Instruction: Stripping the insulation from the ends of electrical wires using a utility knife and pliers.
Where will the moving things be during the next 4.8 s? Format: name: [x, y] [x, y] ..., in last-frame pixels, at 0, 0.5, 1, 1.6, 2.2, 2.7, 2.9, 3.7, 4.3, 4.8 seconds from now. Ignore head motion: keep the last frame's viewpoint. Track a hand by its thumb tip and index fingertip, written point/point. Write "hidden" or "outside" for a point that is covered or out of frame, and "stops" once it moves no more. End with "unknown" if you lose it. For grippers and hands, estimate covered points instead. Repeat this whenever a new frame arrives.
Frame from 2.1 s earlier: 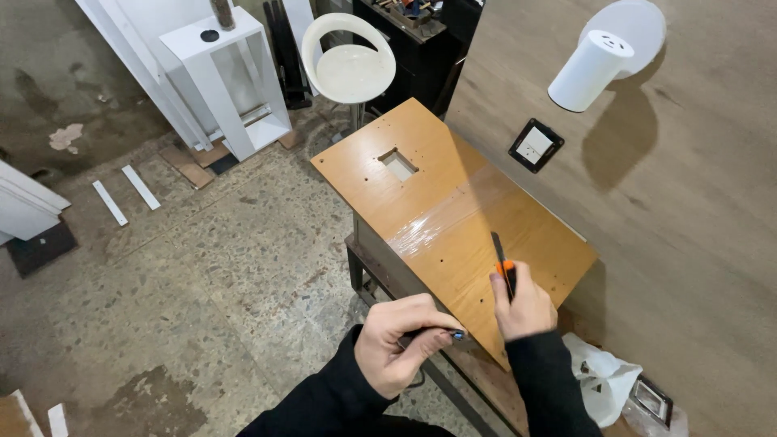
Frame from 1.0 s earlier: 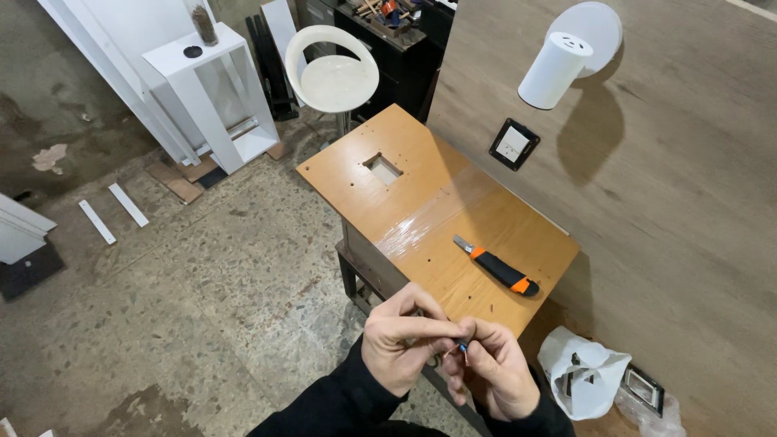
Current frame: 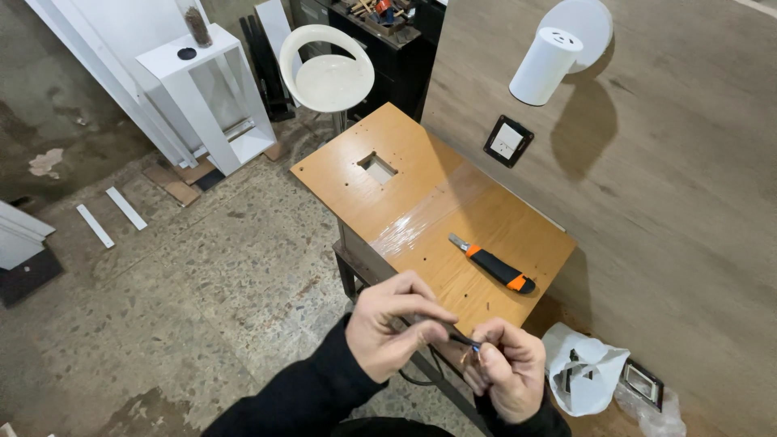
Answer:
black electrical cable: [458, 339] [438, 365] [429, 364] [421, 375] [447, 368] [428, 353] [420, 378] [423, 372] [423, 367] [428, 366]
left hand: [445, 335]/[452, 321] [439, 362]/[432, 353] [424, 367]/[420, 359] [425, 379]/[423, 374] [440, 357]/[434, 364] [426, 396]/[412, 373] [419, 400]/[404, 389] [419, 359]/[421, 358] [421, 359]/[420, 359] [423, 353]/[422, 361]
right hand: [486, 346]/[475, 347] [449, 361]/[447, 363] [434, 367]/[440, 371] [435, 376]/[418, 375] [461, 358]/[458, 369] [435, 377]/[442, 382] [426, 388]/[431, 387] [435, 360]/[434, 367] [441, 354]/[430, 369] [438, 361]/[433, 373]

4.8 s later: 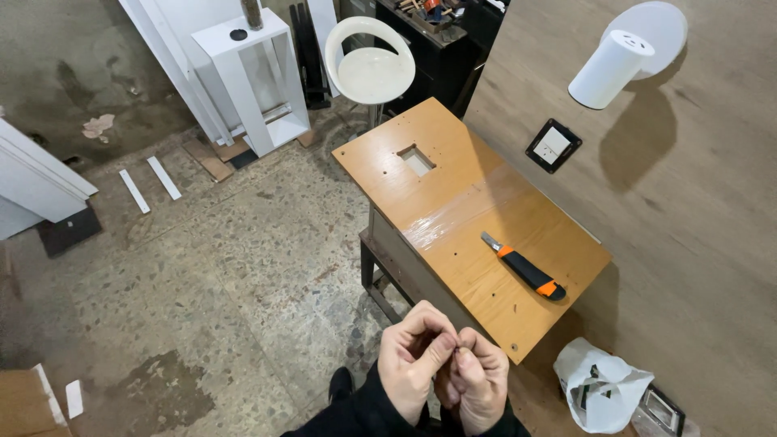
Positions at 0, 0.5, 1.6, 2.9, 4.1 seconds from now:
black electrical cable: [455, 352] [460, 354] outside outside outside
left hand: [453, 337]/[452, 345] [457, 332]/[455, 341] outside outside outside
right hand: [464, 349]/[457, 361] [469, 355]/[463, 367] outside outside outside

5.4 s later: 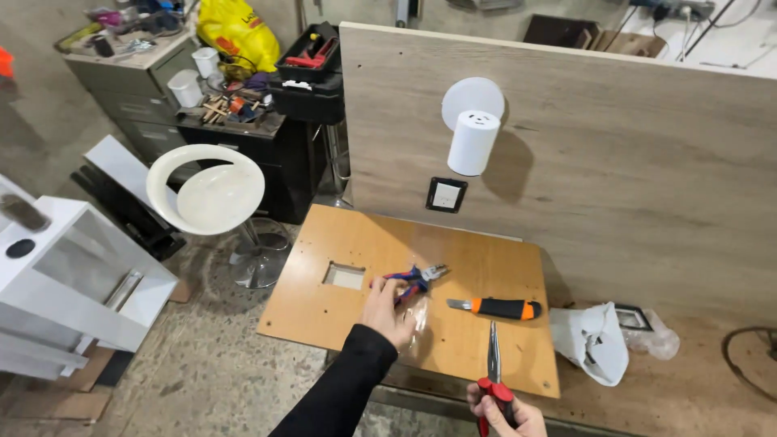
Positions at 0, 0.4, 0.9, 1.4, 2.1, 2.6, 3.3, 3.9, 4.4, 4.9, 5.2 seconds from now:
black electrical cable: hidden [345, 332] [382, 336] [409, 325] [408, 335] [416, 335] [414, 336] [417, 341] [433, 344] [450, 364] [465, 377]
blue and red combination pliers: [415, 280] [399, 284] [399, 284] [399, 284] [399, 284] [399, 284] [399, 284] [399, 284] [399, 284] [399, 284] [416, 283]
red-handled needle-nose pliers: [493, 384] [430, 373] [462, 344] [477, 361] [474, 338] [482, 337] [481, 331] [476, 332] [489, 338] [509, 342] [529, 359]
left hand: [405, 311]/[402, 281] [345, 330]/[377, 295] [389, 331]/[407, 317] [413, 333]/[430, 312] [410, 345]/[432, 347] [414, 349]/[437, 356] [410, 349]/[444, 351] [420, 353]/[420, 365] [434, 347]/[458, 356] [440, 340]/[464, 349] [422, 305]/[410, 279]
right hand: [487, 400]/[480, 390] [426, 388]/[429, 368] [460, 380]/[458, 359] [477, 391]/[466, 389] [493, 338]/[494, 332] [501, 321]/[502, 324] [499, 320]/[503, 322] [466, 333]/[509, 328] [467, 337]/[521, 321] [498, 318]/[521, 322] [521, 336]/[546, 339]

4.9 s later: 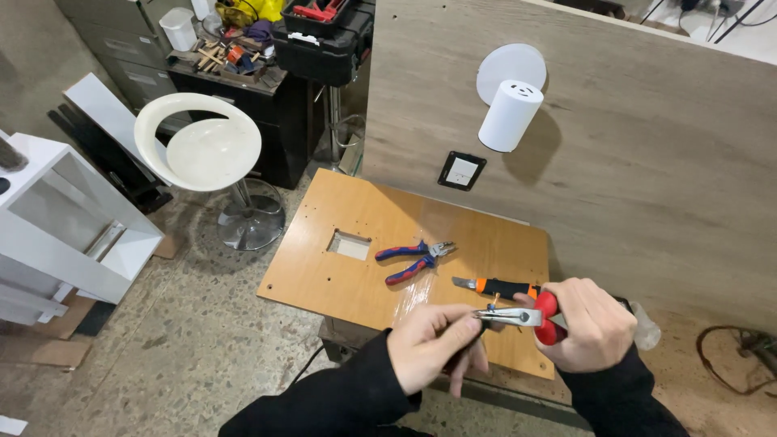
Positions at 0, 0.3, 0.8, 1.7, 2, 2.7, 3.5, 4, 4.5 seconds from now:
black electrical cable: [474, 336] [486, 350] [503, 367] [489, 378] [485, 392] [495, 388] [512, 385] [507, 377] [482, 360]
blue and red combination pliers: [418, 257] [428, 255] [407, 251] [461, 307] [472, 324] [457, 306] [409, 283] stops
red-handled needle-nose pliers: [538, 318] [556, 335] [567, 357] [558, 364] [552, 373] [553, 366] [565, 365] [561, 363] [558, 366]
left hand: [467, 312]/[489, 323] [432, 277]/[420, 251] [404, 257]/[393, 260] [482, 348]/[482, 332] [489, 373]/[483, 358] [475, 341]/[473, 327] [491, 298]/[499, 298] [518, 345]/[518, 348] [495, 320]/[495, 333]
right hand: [523, 294]/[549, 298] [546, 312]/[572, 316] [569, 330]/[589, 330] [557, 322]/[579, 327] [554, 328]/[573, 332] [551, 325]/[570, 332] [548, 333]/[569, 334] [554, 326]/[577, 333] [575, 333]/[590, 338]

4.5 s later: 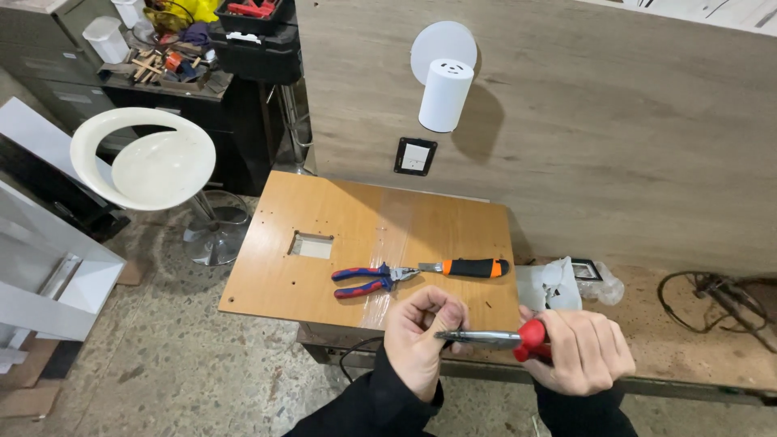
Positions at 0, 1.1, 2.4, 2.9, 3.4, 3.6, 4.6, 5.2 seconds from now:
black electrical cable: [447, 345] [458, 331] [423, 329] [411, 309] [381, 309] [332, 313] [319, 293] [328, 294]
blue and red combination pliers: [376, 279] [376, 279] [376, 279] [376, 279] [376, 279] [376, 279] [412, 350] [383, 384]
red-handled needle-nose pliers: [520, 340] [505, 327] [484, 352] [452, 326] [374, 336] [320, 340] [315, 326] [325, 331]
left hand: [455, 304]/[457, 316] [461, 338]/[437, 311] [477, 350]/[495, 348] [478, 372]/[454, 320] [386, 336]/[396, 329] [342, 337]/[344, 346] [347, 330]/[351, 332] [355, 338]/[341, 347]
right hand: [533, 306]/[546, 309] [497, 314]/[510, 306] [498, 391]/[482, 352] [451, 361]/[460, 323] [399, 366]/[401, 336] [399, 350]/[403, 325] [429, 366]/[444, 328] [390, 397]/[405, 364]

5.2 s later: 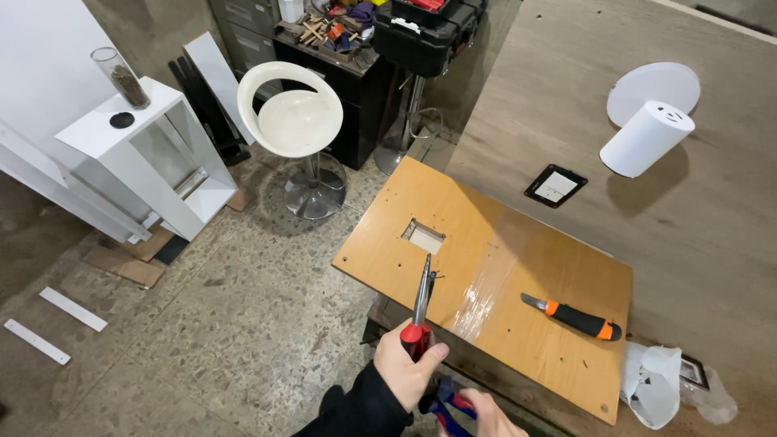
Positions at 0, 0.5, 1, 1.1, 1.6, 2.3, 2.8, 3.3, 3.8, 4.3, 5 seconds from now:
black electrical cable: [430, 295] [431, 297] [443, 311] [452, 317] [469, 339] [485, 341] [492, 347] [491, 348] [509, 352] [520, 352] [516, 350]
blue and red combination pliers: [447, 401] [473, 386] [512, 364] [532, 341] [515, 319] [536, 332] [551, 338] [528, 407] [542, 395] [546, 402] [546, 401]
red-handled needle-nose pliers: [416, 329] [411, 318] [416, 331] [420, 340] [430, 356] [445, 366] [461, 365] [458, 357] [471, 366] stops
left hand: [444, 347]/[427, 350] [434, 330]/[414, 336] [436, 342]/[417, 343] [440, 351]/[417, 350] [440, 375]/[421, 367] [464, 388]/[442, 379] [479, 382]/[474, 394] [478, 374]/[462, 374] [477, 386]/[463, 375] [478, 383]/[460, 368] [473, 382]/[459, 367]

